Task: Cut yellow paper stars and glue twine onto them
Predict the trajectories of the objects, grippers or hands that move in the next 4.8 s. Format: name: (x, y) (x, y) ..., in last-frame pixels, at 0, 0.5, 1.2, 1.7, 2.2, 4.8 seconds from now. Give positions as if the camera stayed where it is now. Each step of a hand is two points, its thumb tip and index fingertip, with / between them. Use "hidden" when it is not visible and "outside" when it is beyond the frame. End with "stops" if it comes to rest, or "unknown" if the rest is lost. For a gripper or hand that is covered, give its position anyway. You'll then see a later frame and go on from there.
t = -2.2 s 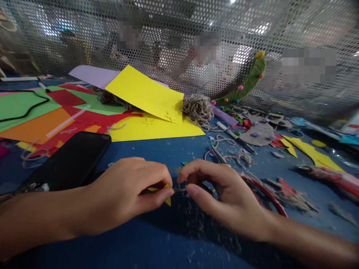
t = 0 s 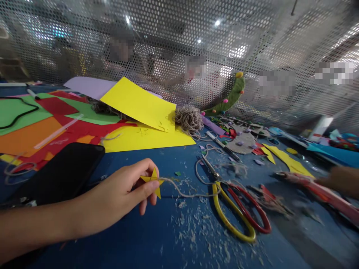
small yellow paper star: (154, 182) (154, 181) (158, 196) (161, 201) (160, 202) (159, 193)
pink hot glue gun: (317, 190) (254, 168) (217, 155) (208, 167) (206, 168) (293, 181)
left hand: (158, 181)/(155, 186) (153, 182)/(152, 188) (150, 204)/(153, 195) (149, 213)/(154, 203) (144, 218)/(154, 205) (148, 203)/(151, 194)

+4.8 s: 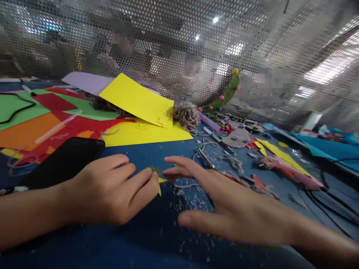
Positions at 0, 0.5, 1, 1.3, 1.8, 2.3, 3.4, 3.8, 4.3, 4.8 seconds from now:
small yellow paper star: (159, 180) (157, 175) (161, 194) (160, 191) (156, 171) (154, 164) (161, 186) (161, 182) (158, 169) (158, 167)
piece of grey twine: (185, 186) (170, 176) (168, 183) (166, 188) (165, 172) (165, 168) (170, 189) (170, 186) (169, 167) (168, 160)
left hand: (150, 187)/(152, 181) (148, 171)/(144, 178) (157, 189)/(156, 195) (154, 187)/(162, 191) (155, 172)/(157, 177) (155, 166)/(154, 173) (159, 187)/(159, 195) (157, 184)/(160, 191) (159, 174)/(161, 178) (158, 170)/(166, 153)
right hand: (179, 220)/(166, 160) (177, 179)/(178, 184) (168, 179)/(169, 188) (167, 178)/(170, 189) (168, 176)/(172, 188) (168, 177)/(177, 187) (167, 180)/(182, 191) (167, 175)/(179, 189) (167, 170)/(173, 183) (169, 166)/(166, 168)

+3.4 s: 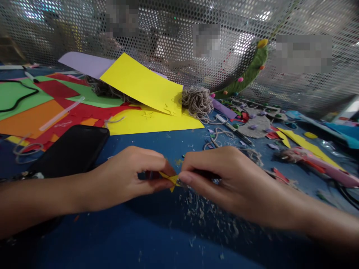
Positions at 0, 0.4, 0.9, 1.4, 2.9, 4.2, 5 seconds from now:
small yellow paper star: (172, 179) (171, 175) (168, 161) (168, 159) (165, 153) (167, 176) (164, 176)
piece of grey twine: (182, 184) (183, 181) (180, 159) (180, 151) (182, 154) (180, 181) (177, 180)
left hand: (168, 181)/(169, 190) (166, 177)/(171, 185) (170, 167)/(171, 171) (167, 163)/(178, 143) (169, 155)/(167, 156) (177, 177)/(169, 183) (175, 179)/(166, 184)
right hand: (179, 174)/(197, 188) (179, 169)/(193, 184) (179, 163)/(185, 177) (181, 158)/(177, 160) (183, 154)/(183, 160) (177, 175)/(177, 181) (180, 171)/(176, 176)

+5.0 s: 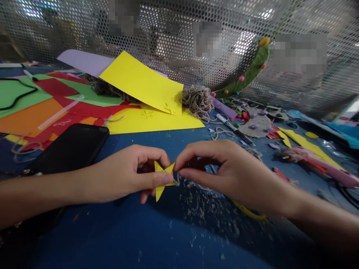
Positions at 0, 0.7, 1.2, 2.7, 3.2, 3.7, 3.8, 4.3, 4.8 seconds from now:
piece of grey twine: (177, 179) (173, 175) (173, 173) (178, 177) (178, 184) (173, 172) (172, 173) (174, 169) (174, 168)
left hand: (176, 178)/(167, 184) (175, 178)/(172, 178) (176, 177)/(168, 181) (175, 173)/(172, 174) (176, 182)/(173, 179) (172, 170)/(166, 169) (172, 169)/(164, 168) (172, 164)/(165, 164) (172, 163)/(166, 163)
right hand: (181, 170)/(176, 175) (178, 171)/(181, 178) (178, 174)/(175, 177) (176, 172)/(176, 182) (175, 172)/(181, 182) (180, 174)/(177, 177) (185, 176)/(183, 184) (179, 188)/(179, 184) (180, 190)/(172, 186)

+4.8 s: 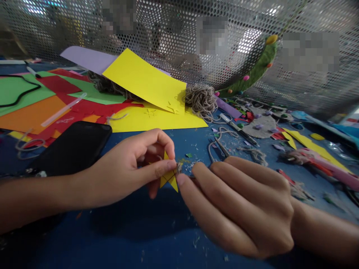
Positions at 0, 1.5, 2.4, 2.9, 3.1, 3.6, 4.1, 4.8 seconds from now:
small yellow paper star: (168, 176) (169, 163) (159, 165) (161, 168) (162, 170) (161, 160) (164, 165) (169, 170)
piece of grey twine: (179, 168) (204, 135) (202, 167) (186, 168) (177, 170) (181, 161) (181, 169) (180, 167)
left hand: (178, 163)/(171, 163) (175, 161)/(171, 159) (170, 169)/(167, 166) (173, 173)/(168, 170) (175, 173)/(169, 170) (174, 163)/(171, 165) (178, 170)/(171, 172) (178, 170)/(172, 171)
right hand: (187, 191)/(178, 187) (227, 112)/(227, 122) (204, 132)/(208, 144) (180, 170)/(179, 175) (180, 171)/(178, 176) (184, 165)/(179, 164) (189, 169)/(185, 169) (181, 165)/(179, 170)

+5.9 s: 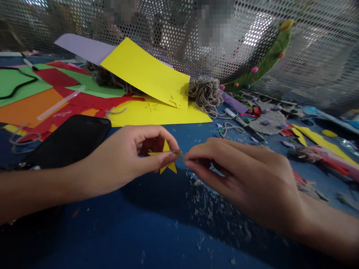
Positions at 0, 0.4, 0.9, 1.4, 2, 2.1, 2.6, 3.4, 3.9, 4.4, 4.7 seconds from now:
small yellow paper star: (165, 157) (170, 166) (171, 164) (169, 161) (165, 153) (165, 156) (167, 166) (168, 165) (168, 166) (169, 164) (169, 162)
piece of grey twine: (181, 155) (181, 167) (183, 166) (183, 162) (180, 150) (179, 154) (182, 161) (183, 163) (179, 168) (179, 168) (181, 163)
left hand: (177, 156)/(174, 156) (180, 168)/(174, 173) (179, 167)/(176, 169) (179, 162)/(183, 162) (175, 150)/(177, 151) (176, 152)/(176, 155) (180, 166)/(175, 168) (182, 167)/(179, 173) (179, 171)/(176, 173) (181, 175)/(176, 176) (183, 166)/(181, 163)
right hand: (192, 163)/(188, 164) (188, 168)/(184, 170) (184, 162)/(184, 169) (185, 159)/(187, 170) (191, 163)/(187, 163) (191, 166)/(187, 170) (189, 164)/(186, 167) (184, 162)/(187, 166) (182, 160)/(183, 169) (183, 164)/(184, 176) (185, 160)/(188, 174)

